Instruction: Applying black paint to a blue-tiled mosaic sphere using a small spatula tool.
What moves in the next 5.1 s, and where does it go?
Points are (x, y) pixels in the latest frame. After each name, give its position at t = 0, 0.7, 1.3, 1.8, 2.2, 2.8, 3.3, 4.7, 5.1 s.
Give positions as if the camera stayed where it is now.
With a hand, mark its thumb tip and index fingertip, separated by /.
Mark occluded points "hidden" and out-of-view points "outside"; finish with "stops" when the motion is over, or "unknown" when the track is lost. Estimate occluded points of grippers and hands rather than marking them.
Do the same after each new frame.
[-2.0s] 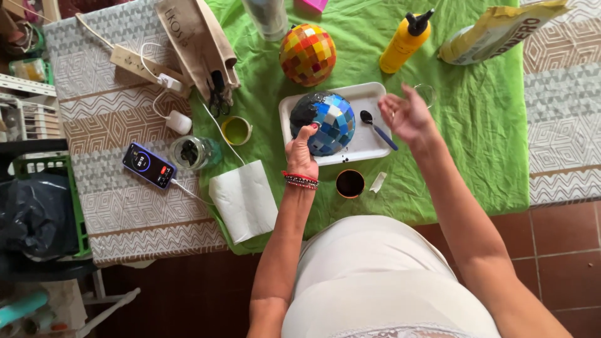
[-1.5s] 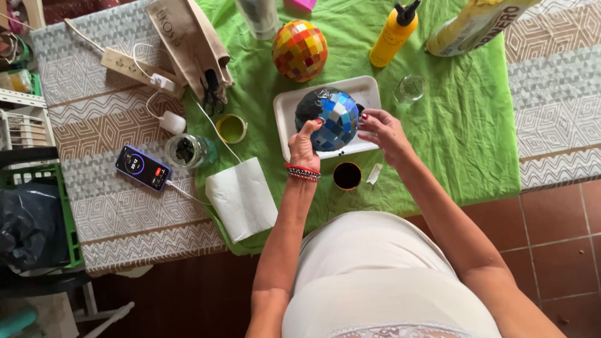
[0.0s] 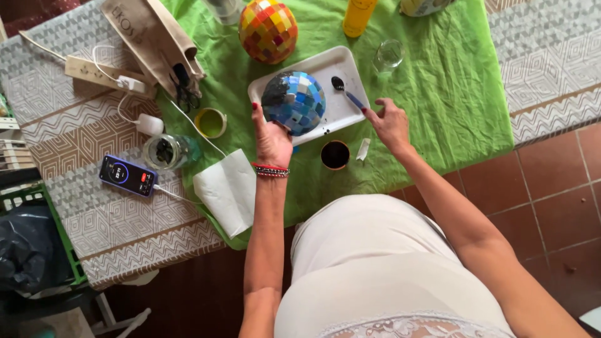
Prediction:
blue mosaic sphere: (294, 103) (294, 106) (303, 103) (304, 103) (299, 100) (304, 112) (307, 111) (300, 106) (310, 110)
blue-handled spoon: (349, 95) (349, 89) (329, 95) (324, 103) (341, 92) (352, 151) (359, 155) (357, 151) (351, 113)
left hand: (247, 99)/(277, 88) (251, 104)/(276, 96) (252, 103)/(285, 94) (251, 99)/(284, 89) (246, 98)/(281, 88) (258, 109)/(285, 102) (262, 108)/(291, 102) (253, 110)/(281, 100) (265, 108)/(289, 98)
right hand: (361, 108)/(374, 103) (363, 107)/(365, 101) (354, 104)/(351, 98) (353, 105)/(349, 102) (375, 105)/(371, 100) (370, 157)/(362, 154) (375, 155)/(369, 154) (382, 137)/(372, 142) (397, 99)/(383, 103)

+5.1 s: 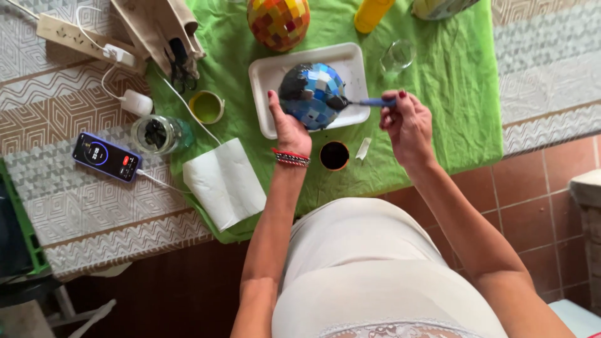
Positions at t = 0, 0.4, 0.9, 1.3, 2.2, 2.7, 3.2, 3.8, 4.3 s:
blue mosaic sphere: (312, 96) (320, 80) (317, 81) (317, 81) (321, 83) stops
blue-handled spoon: (362, 102) (350, 70) (351, 72) (356, 77) (353, 82) (349, 86) (355, 82) (355, 92) (352, 96)
left hand: (266, 89)/(289, 82) (266, 79)/(297, 67) (267, 76)/(292, 67) (269, 75)/(288, 67) (270, 74)/(293, 68) (273, 73)/(296, 68) stops
right hand: (404, 92)/(389, 96) (390, 70)/(377, 66) (380, 79)/(372, 73) (382, 86)/(375, 80) (377, 93)/(370, 84) (367, 97)/(361, 89) (377, 95)/(370, 85) (376, 104)/(370, 96) (371, 106)/(364, 98)

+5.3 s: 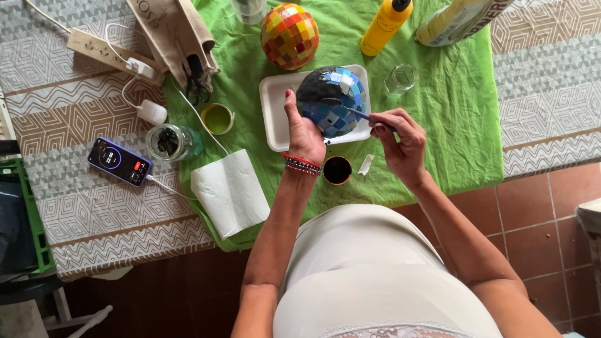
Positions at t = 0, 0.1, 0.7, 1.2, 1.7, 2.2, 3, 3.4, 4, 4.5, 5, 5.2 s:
blue-handled spoon: (358, 114) (357, 113) (357, 115) (359, 107) (352, 117) (357, 117) (364, 116) (357, 120) (376, 100) (364, 109) (371, 100) (357, 115)
right hand: (376, 122)/(369, 115) (376, 121)/(368, 115) (376, 125)/(370, 117) (375, 117)/(368, 109) (370, 126)/(363, 118) (378, 126)/(371, 118) (387, 125)/(380, 117) (381, 124)/(372, 119) (403, 107)/(394, 102) (387, 111)/(378, 107) (398, 106)/(388, 103) (381, 116)/(372, 113)

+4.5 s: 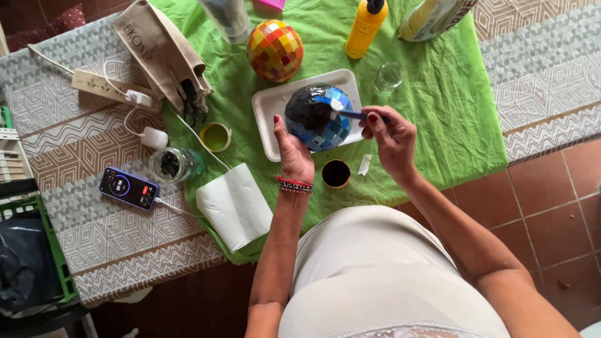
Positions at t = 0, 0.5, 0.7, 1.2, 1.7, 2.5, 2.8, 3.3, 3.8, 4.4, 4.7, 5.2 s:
blue-handled spoon: (349, 115) (354, 105) (343, 121) (352, 102) (350, 106) (347, 112) (353, 122) (353, 111) (353, 113) (352, 109) (354, 114) (358, 106)
left hand: (272, 112)/(291, 102) (274, 113)/(287, 104) (272, 115)/(286, 105) (270, 117)/(295, 108) (271, 115)/(288, 107) (271, 112)/(283, 105) (269, 113)/(283, 104) (268, 120)/(297, 110) stops
right hand: (371, 114)/(362, 111) (382, 108)/(372, 105) (366, 119)/(357, 117) (379, 102)/(369, 100) (368, 112)/(362, 105) (361, 119)/(353, 111) (372, 127)/(364, 122) (372, 117)/(366, 110) (377, 111)/(371, 108) (376, 112)/(370, 108) (376, 120)/(372, 114) (381, 111)/(375, 106)

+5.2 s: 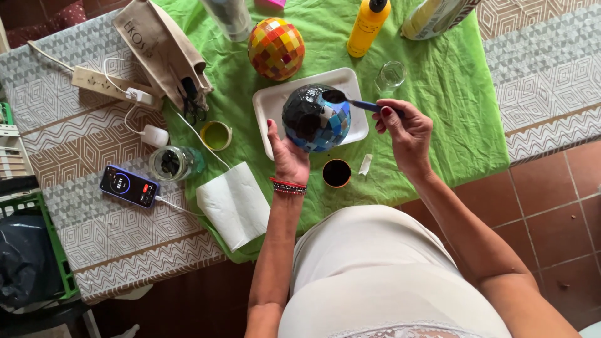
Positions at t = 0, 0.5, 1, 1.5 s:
blue-handled spoon: (361, 104) (336, 136) (350, 115) (349, 105)
right hand: (385, 109)/(378, 104) (351, 142)/(347, 135) (371, 118)/(364, 114) (372, 109)/(365, 105)

